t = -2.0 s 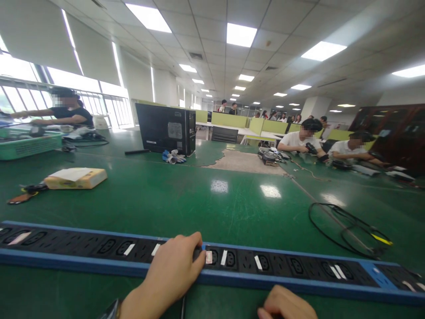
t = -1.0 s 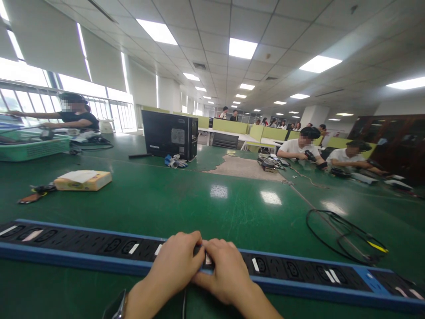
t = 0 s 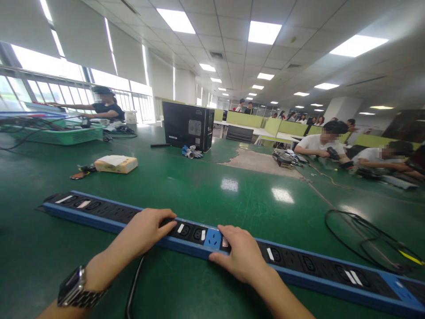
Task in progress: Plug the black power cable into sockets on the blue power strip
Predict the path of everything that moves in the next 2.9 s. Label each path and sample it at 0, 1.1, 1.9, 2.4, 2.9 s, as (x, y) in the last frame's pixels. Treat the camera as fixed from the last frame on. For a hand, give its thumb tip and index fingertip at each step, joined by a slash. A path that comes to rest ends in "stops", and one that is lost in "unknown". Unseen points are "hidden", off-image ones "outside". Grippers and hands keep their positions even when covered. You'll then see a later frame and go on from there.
black power cable with plug: (138, 273) (126, 257) hidden hidden (46, 256)
left hand: (176, 222)/(177, 222) (157, 198)/(155, 198) unknown
right hand: (211, 259)/(217, 227) (185, 249)/(196, 224) (184, 254)/(196, 224) stops

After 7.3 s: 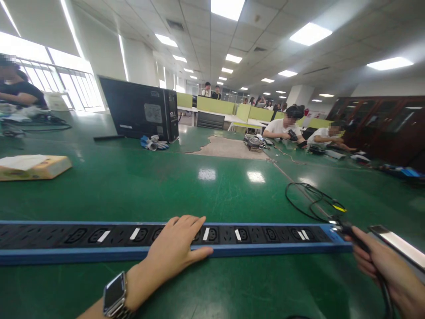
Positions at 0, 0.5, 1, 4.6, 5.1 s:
black power cable with plug: (379, 275) (404, 289) (398, 289) (405, 281) outside
right hand: (348, 226)/(346, 239) (346, 218)/(349, 229) (337, 231)/(341, 243) (333, 222)/(347, 235) (370, 180)/(375, 183)

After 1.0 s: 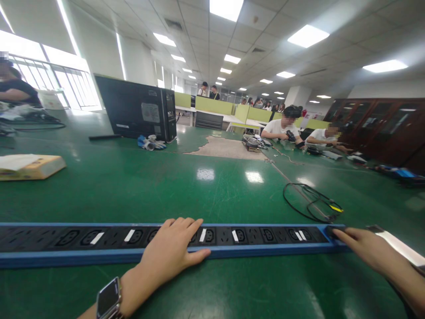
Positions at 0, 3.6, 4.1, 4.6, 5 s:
black power cable with plug: (396, 291) (403, 283) (424, 284) (397, 283) (323, 233)
right hand: (335, 232)/(339, 244) (331, 223)/(345, 237) (368, 181)/(372, 184) (320, 222)/(335, 243) (319, 225)/(331, 244)

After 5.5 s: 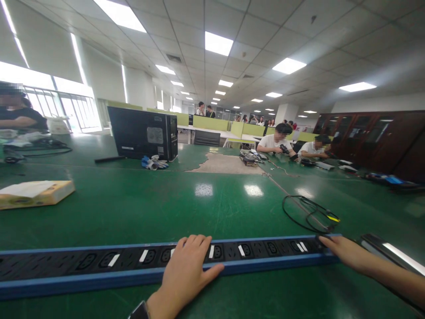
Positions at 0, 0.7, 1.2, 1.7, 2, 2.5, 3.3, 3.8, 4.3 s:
black power cable with plug: (321, 242) (324, 243) (365, 287) (346, 280) (319, 282) (317, 280) (288, 272) (256, 280) (247, 284)
left hand: (220, 263)/(212, 240) (220, 264)/(213, 240) (214, 268)/(213, 240) (215, 267)/(213, 240) (214, 268)/(213, 240) (214, 270)/(212, 240) stops
right hand: (319, 234)/(326, 252) (319, 242)/(322, 254) (316, 242)/(328, 261) (309, 227)/(321, 250) (286, 241)/(303, 261) (287, 243)/(298, 259) (264, 234)/(284, 252) (233, 241)/(248, 258) (230, 246)/(242, 263)

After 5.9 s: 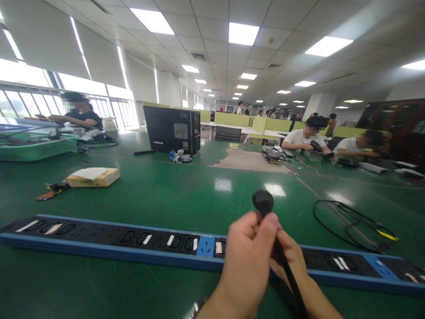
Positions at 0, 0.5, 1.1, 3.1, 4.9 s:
black power cable with plug: (284, 261) (186, 274) (200, 285) (111, 287) outside
left hand: (273, 213)/(275, 230) (204, 230)/(199, 249) (216, 246)/(203, 275) (153, 233)/(142, 257) (88, 224)/(79, 248)
right hand: (265, 238)/(266, 249) (263, 234)/(268, 249) (263, 234)/(268, 249) (241, 249)/(241, 241) (241, 250)/(242, 240)

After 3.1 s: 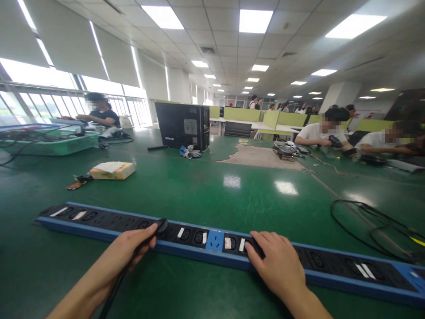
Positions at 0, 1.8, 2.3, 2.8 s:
black power cable with plug: (125, 270) (69, 295) (27, 307) (89, 214)
left hand: (163, 223)/(153, 245) (104, 211)/(98, 232) (93, 210)/(86, 231) (75, 214)/(82, 211)

